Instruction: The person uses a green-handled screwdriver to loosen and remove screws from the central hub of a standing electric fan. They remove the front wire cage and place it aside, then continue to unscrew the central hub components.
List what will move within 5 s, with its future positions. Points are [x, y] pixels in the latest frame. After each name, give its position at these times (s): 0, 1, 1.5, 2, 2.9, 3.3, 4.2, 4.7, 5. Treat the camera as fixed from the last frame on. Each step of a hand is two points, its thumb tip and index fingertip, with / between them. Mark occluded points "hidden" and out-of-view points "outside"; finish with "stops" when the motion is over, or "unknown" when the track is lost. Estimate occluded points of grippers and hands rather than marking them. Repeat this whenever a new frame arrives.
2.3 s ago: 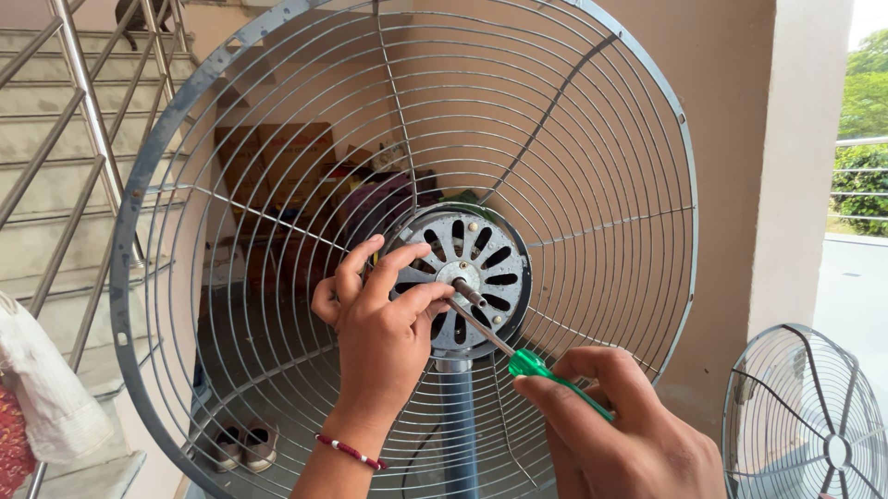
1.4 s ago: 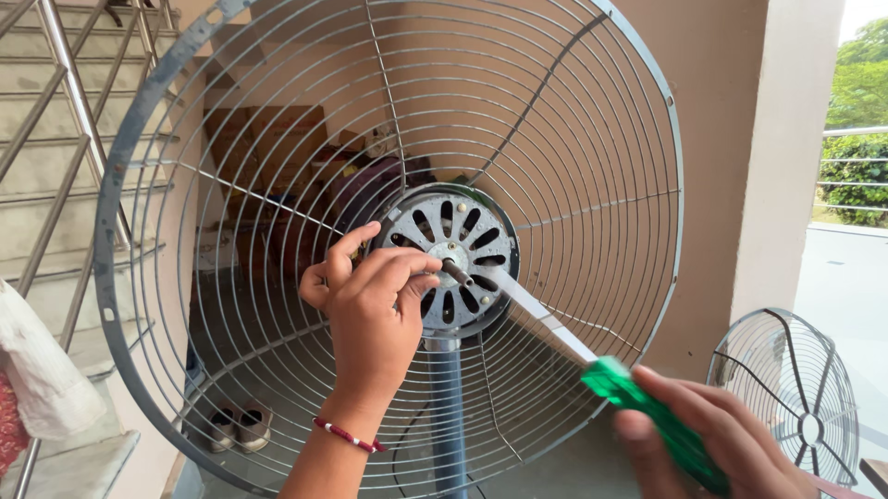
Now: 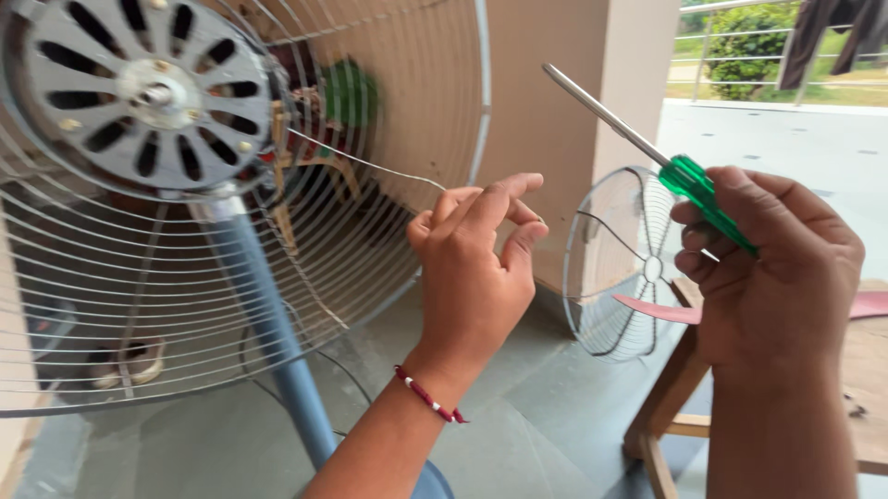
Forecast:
green-handled screwdriver: [677, 173] outside outside outside outside [708, 206] [318, 223] [254, 189] [229, 190]
left hand: [535, 227]/[539, 193] [770, 376]/[775, 373] [773, 374]/[784, 368] [754, 366]/[778, 330] [641, 324]/[653, 303] [476, 310]/[512, 310] [166, 242]/[157, 189] [161, 234]/[105, 170] [104, 238]/[36, 175]
right hand: [735, 179]/[718, 178] outside outside outside outside [783, 215]/[753, 213] [328, 258]/[339, 221] [270, 235]/[277, 195] [241, 228]/[258, 189]

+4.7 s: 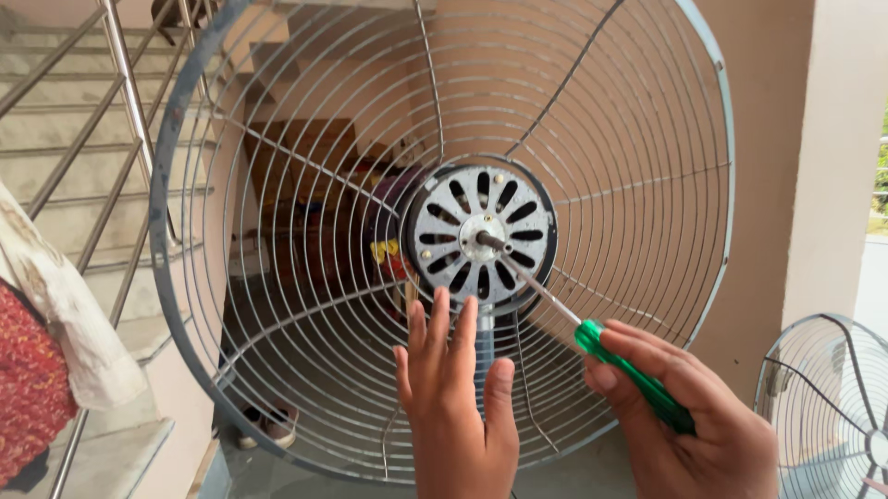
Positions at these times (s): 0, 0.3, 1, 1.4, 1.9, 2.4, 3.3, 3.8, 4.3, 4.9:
green-handled screwdriver: [588, 334] [576, 334] [581, 338] [579, 321] [558, 293] [577, 299] [562, 310] [569, 307] [565, 301] [558, 304]
left hand: [505, 356]/[467, 301] [470, 354]/[432, 301] [452, 365]/[418, 315] [446, 367]/[415, 317] [449, 373]/[426, 321] [440, 280]/[430, 247] [477, 236]/[499, 224] [485, 241]/[500, 227] [442, 284]/[411, 251] [446, 285]/[416, 252]
right hand: [602, 374]/[608, 341] [588, 367]/[597, 336] [600, 358]/[602, 336] [607, 336]/[604, 322] [562, 325]/[565, 304] [590, 341]/[580, 306] [573, 344]/[576, 301] [571, 322]/[572, 282] [574, 319]/[577, 298] [568, 332]/[571, 295]

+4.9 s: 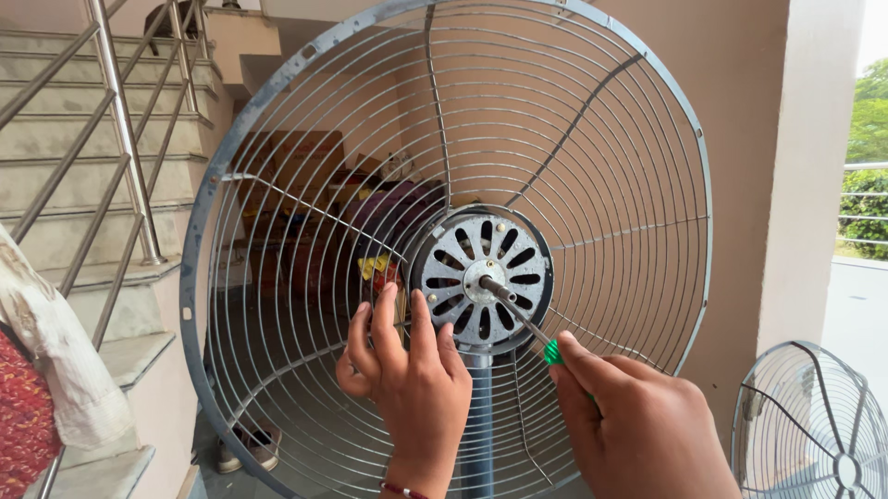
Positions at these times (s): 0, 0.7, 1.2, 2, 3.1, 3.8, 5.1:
right hand: [561, 379]/[564, 342] [548, 390]/[544, 333] [551, 368]/[553, 336] [592, 365]/[589, 352] [557, 363]/[550, 330] [547, 367]/[549, 338] [563, 388]/[561, 342]

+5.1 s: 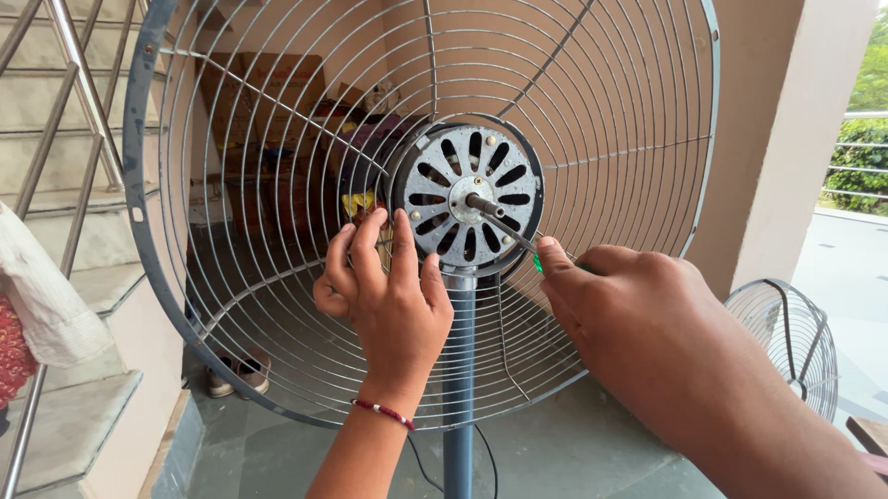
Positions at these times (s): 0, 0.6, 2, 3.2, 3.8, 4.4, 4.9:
green-handled screwdriver: [537, 259] [551, 271] [562, 265] [560, 268] [572, 249] [551, 230] [564, 236]
left hand: [431, 258]/[402, 219] [514, 253]/[526, 263] [532, 229]/[542, 243] [536, 232]/[543, 241] [536, 217]/[547, 229] [521, 205]/[530, 213] [530, 209]/[543, 221]
right hand: [550, 302]/[550, 258] [572, 318]/[541, 249] [599, 270]/[593, 277] [590, 305]/[632, 265] [644, 296]/[652, 258] [634, 285]/[639, 228] [657, 305]/[661, 249]

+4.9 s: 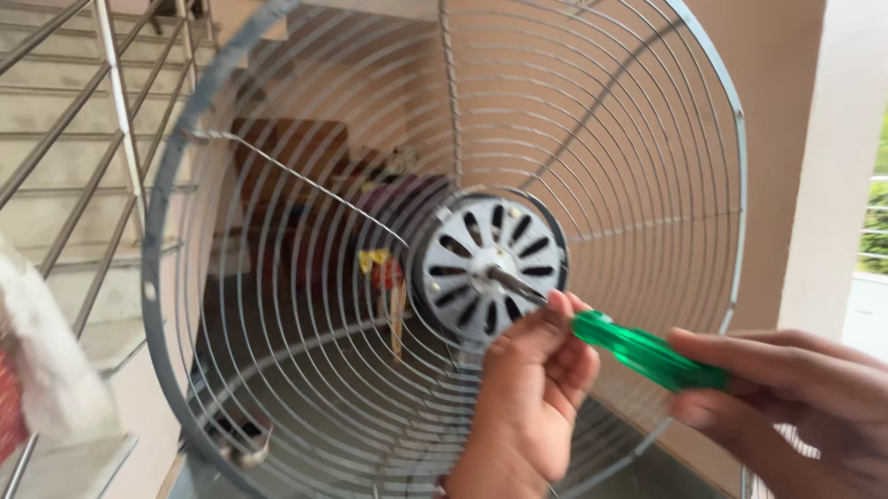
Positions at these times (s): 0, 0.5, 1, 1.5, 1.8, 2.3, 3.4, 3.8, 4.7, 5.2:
green-handled screwdriver: [588, 326] [634, 330] [636, 334] [607, 345] [599, 363] [607, 356] [626, 358] [610, 348] [624, 353] [627, 369]
left hand: [552, 298]/[566, 309] [562, 298]/[564, 305] [572, 294]/[579, 307] [557, 314]/[567, 315] [551, 328]/[558, 321] [558, 323]/[565, 319] [558, 313]/[569, 318] [553, 318]/[562, 312] [568, 330]/[592, 343] [585, 344]/[599, 352]
right hand: [695, 407]/[694, 343] [773, 381]/[769, 333] [746, 409]/[753, 334] [731, 412]/[684, 360] [675, 474]/[655, 411] [702, 443]/[737, 404] [760, 463]/[782, 401] [714, 422]/[748, 369] [728, 439]/[727, 382] [676, 452]/[722, 397]

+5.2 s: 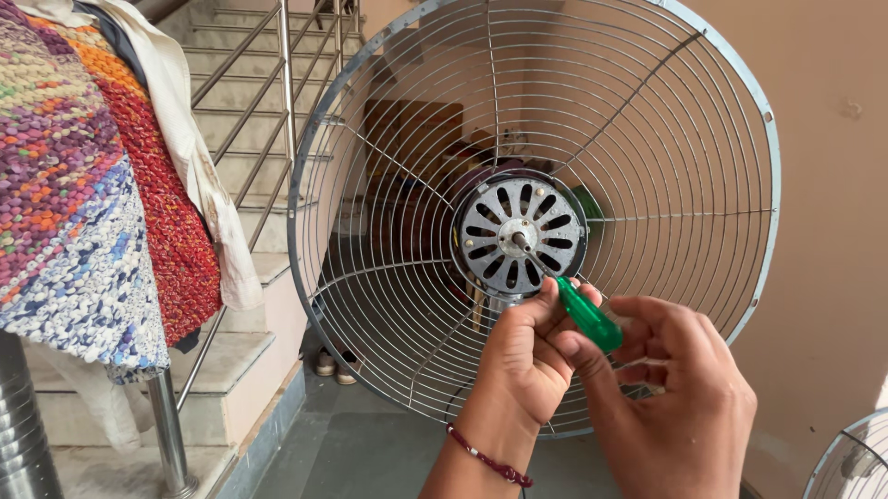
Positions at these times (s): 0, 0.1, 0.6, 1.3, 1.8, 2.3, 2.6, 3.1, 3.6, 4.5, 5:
left hand: [552, 277]/[563, 285] [555, 280]/[568, 287] [543, 277]/[565, 285] [546, 286]/[562, 294] [550, 296]/[567, 292] [538, 266]/[560, 283] [550, 273]/[559, 284] [556, 295]/[558, 286] [547, 277]/[564, 280] [556, 289]/[572, 286] [557, 271]/[561, 287]
right hand: [568, 336]/[617, 310] [575, 331]/[617, 324] [592, 343]/[598, 319] [592, 344]/[589, 320] [567, 336]/[594, 306] [578, 340]/[591, 306] [585, 349]/[602, 304] [576, 330]/[615, 306] [588, 329]/[622, 317] [584, 332]/[611, 305] [593, 347]/[610, 319]

